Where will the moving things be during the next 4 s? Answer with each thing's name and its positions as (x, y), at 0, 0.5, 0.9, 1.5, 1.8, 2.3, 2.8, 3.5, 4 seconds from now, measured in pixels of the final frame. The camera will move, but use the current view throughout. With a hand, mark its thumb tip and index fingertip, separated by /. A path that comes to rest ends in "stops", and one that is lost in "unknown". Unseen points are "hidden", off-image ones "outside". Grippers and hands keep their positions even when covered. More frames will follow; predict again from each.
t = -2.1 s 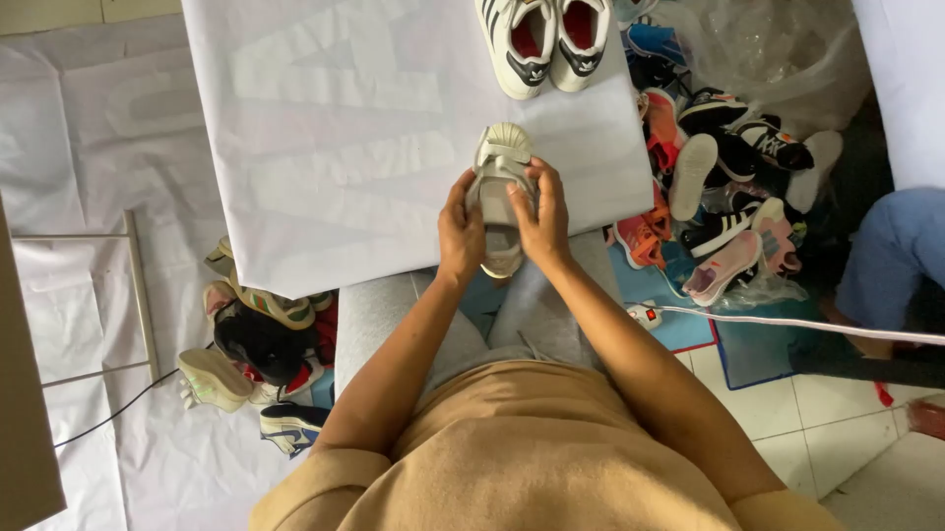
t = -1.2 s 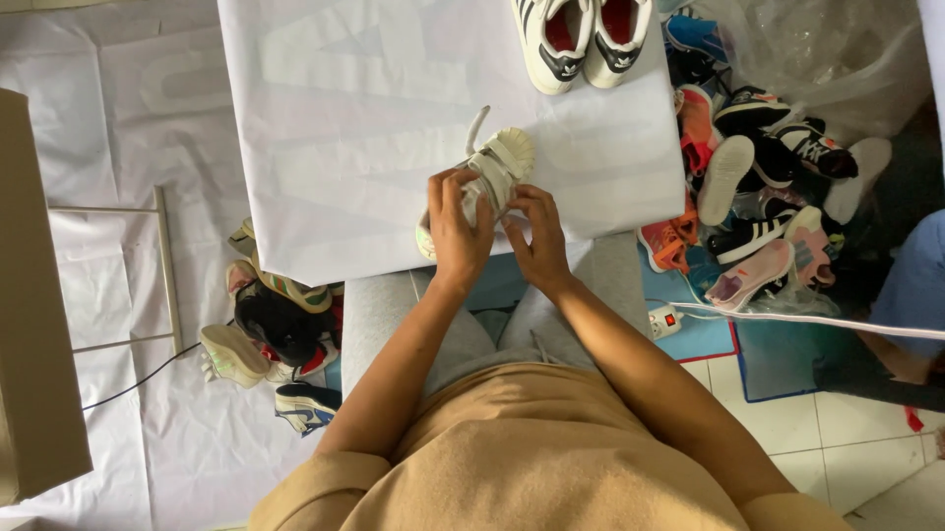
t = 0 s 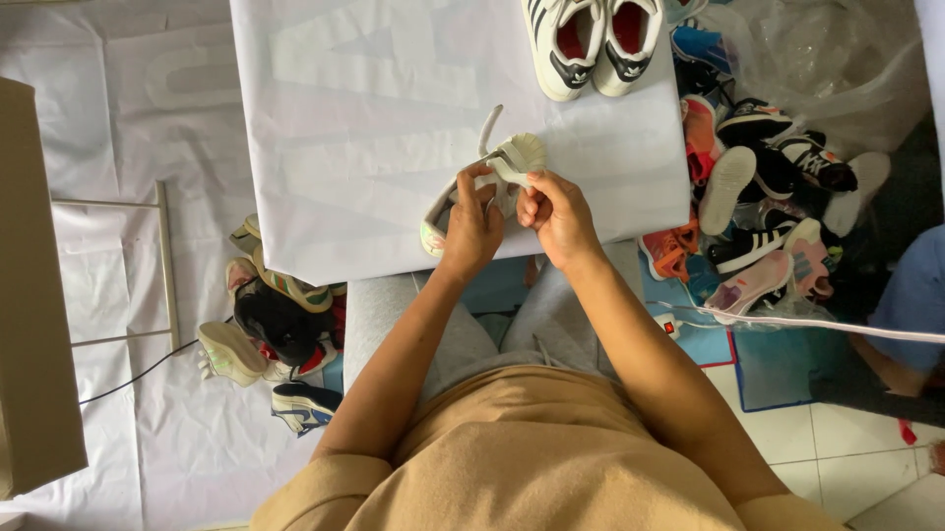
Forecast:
left hand: (488, 212)/(488, 178) (500, 204)/(510, 183) (494, 186)/(499, 179) (495, 183)/(511, 172) (491, 183)/(512, 174) (498, 182)/(512, 176) (492, 182)/(509, 180) (497, 184)/(512, 183) (505, 187)/(512, 197)
right hand: (529, 173)/(531, 194) (562, 135)/(553, 160) (544, 163)/(526, 174) (511, 209)/(506, 220) (509, 209)/(503, 221) (505, 206)/(502, 219) (504, 206)/(502, 219) (509, 203)/(509, 206) (498, 175)/(495, 162)

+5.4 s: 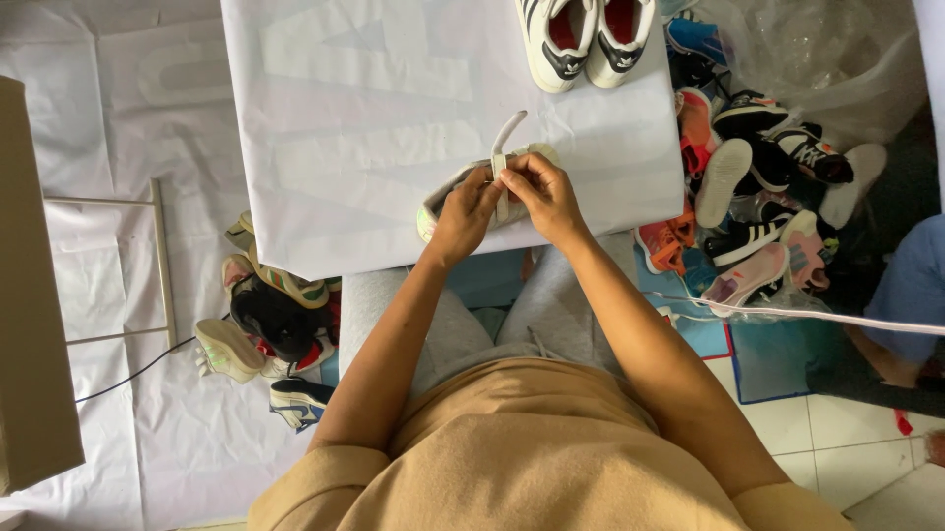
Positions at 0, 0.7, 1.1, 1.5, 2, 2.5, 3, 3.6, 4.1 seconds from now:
left hand: (503, 180)/(506, 190) (507, 180)/(518, 195) (509, 184)/(521, 196) (513, 198)/(513, 203) (515, 194)/(516, 202) (517, 192)/(516, 205) (505, 182)/(507, 188) (494, 184)/(500, 191) (493, 182)/(500, 189)
right hand: (502, 173)/(500, 174) (516, 162)/(501, 157) (516, 167)/(498, 162) (513, 165)/(500, 166) (507, 170)/(502, 174) (503, 171)/(505, 173) (513, 164)/(509, 159) (496, 208)/(508, 223) (496, 206)/(495, 225)

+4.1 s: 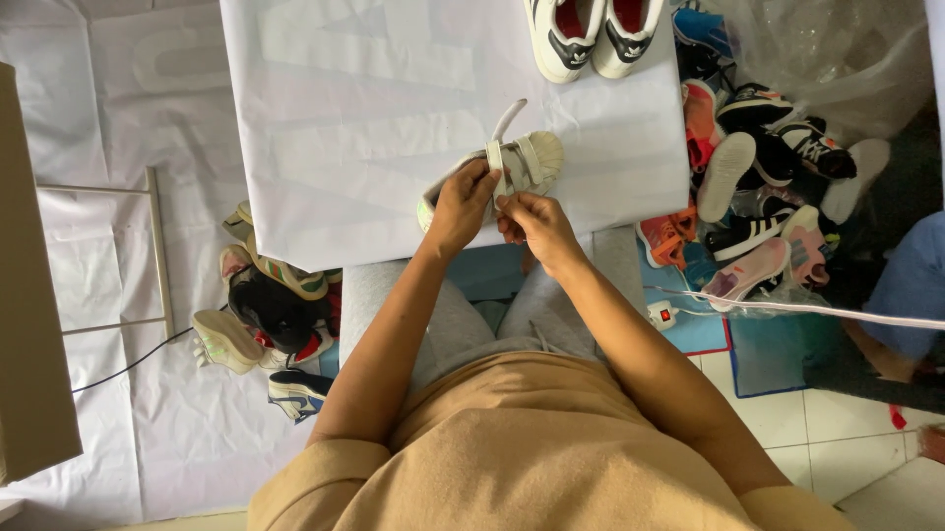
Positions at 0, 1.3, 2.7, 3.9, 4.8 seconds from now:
small white sneaker with velcro straps: (490, 181) (491, 183) (488, 186) (499, 206) (503, 202)
left hand: (496, 173)/(502, 181) (518, 172)/(497, 189) (512, 183)/(513, 185) (512, 215)/(526, 210) (522, 201)/(517, 210)
right hand: (499, 199)/(497, 218) (505, 191)/(514, 190) (508, 173)/(527, 176) (523, 151)/(522, 154) (534, 156)/(539, 166)

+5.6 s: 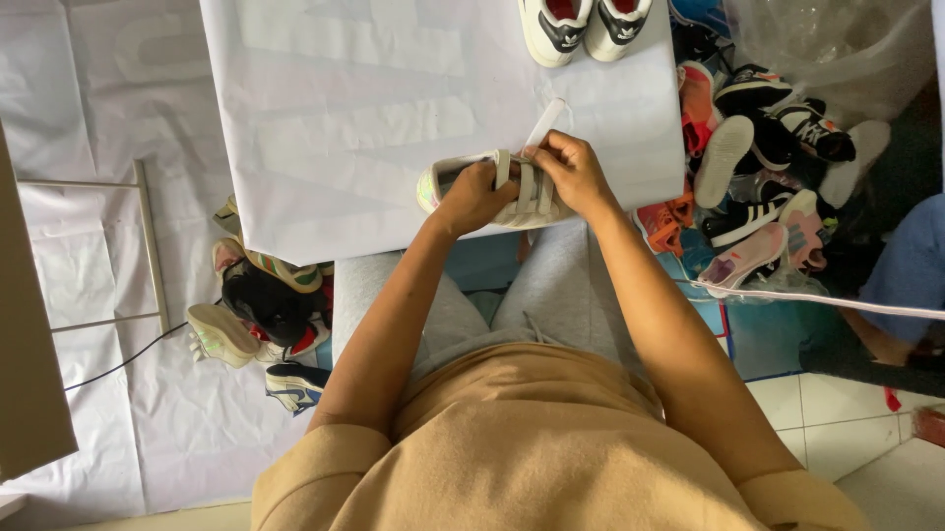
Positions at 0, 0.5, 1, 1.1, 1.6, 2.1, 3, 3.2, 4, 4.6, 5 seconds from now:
small white sneaker with velcro straps: (496, 190) (495, 192) (496, 192) (495, 191) (496, 191) (496, 191) (476, 157) stops
left hand: (515, 189)/(509, 197) (520, 184)/(513, 188) (515, 183)/(509, 187) (517, 184)/(510, 188) (522, 184)/(509, 189) (523, 185)/(510, 189) (507, 168)/(510, 164) (509, 182)/(509, 166) (492, 196)/(511, 183) (515, 187)/(457, 128) (494, 140)/(475, 137)
right hand: (516, 151)/(523, 161) (531, 139)/(530, 148) (520, 153)/(519, 139) (520, 153)/(517, 139) (523, 147)/(524, 157) (522, 149)/(525, 159) (511, 165)/(524, 167) (510, 169)/(528, 164) (511, 157)/(520, 146) (511, 160)/(523, 148) (505, 166)/(524, 152)

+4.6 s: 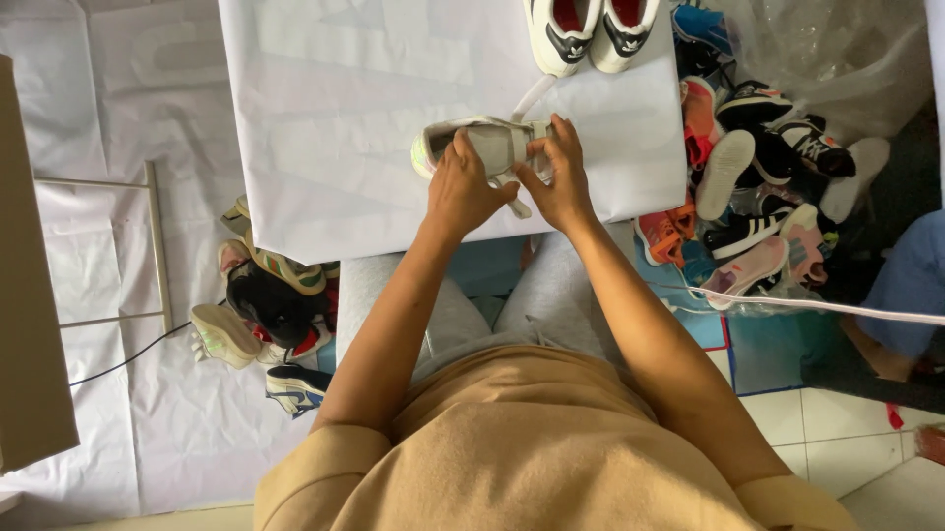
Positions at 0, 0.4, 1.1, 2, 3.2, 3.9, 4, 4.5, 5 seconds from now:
left hand: (520, 193)/(465, 135) (501, 146)/(482, 143) (509, 132)/(511, 148) (518, 130)/(510, 145) (508, 125)/(508, 142) (519, 125)/(513, 146) stops
right hand: (516, 166)/(528, 155) (510, 172)/(529, 159) (511, 165)/(528, 166) (518, 170)/(530, 170) (531, 176)/(536, 181) (516, 171)/(534, 169) (516, 169)/(533, 169) (516, 175)/(530, 174) (519, 182)/(533, 180)

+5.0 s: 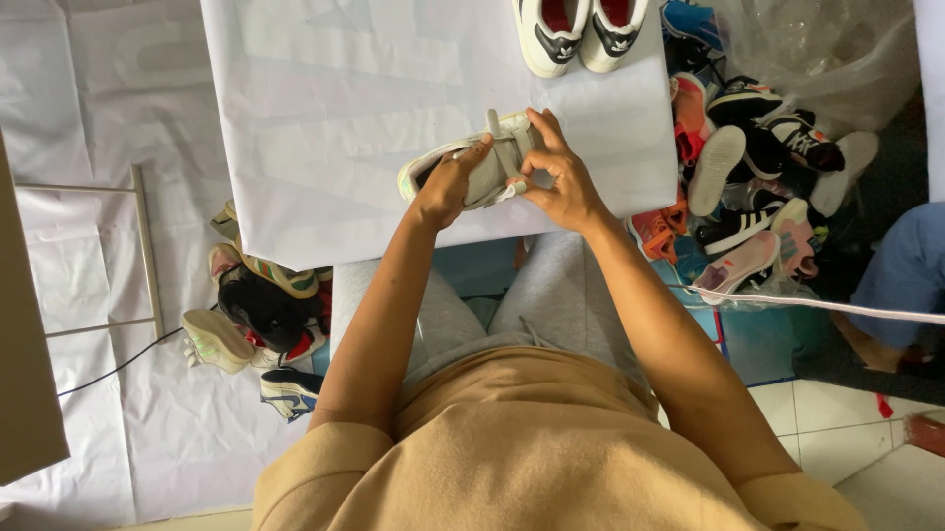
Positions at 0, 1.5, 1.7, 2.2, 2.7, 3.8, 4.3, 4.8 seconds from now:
small white sneaker with velcro straps: (472, 162) (479, 183) (479, 181) (482, 174) (482, 173) (487, 180) stops
left hand: (508, 131)/(505, 148) (501, 161)/(498, 173) (504, 155)/(500, 169) (512, 146)/(501, 160) (509, 145)/(496, 162) (511, 152)/(504, 163) stops
right hand: (510, 184)/(524, 181) (518, 160)/(521, 157) (520, 161)/(519, 155) (523, 175)/(521, 148) (530, 192)/(529, 164) (548, 150)/(548, 161) (551, 147)/(557, 169) (553, 156)/(566, 156)

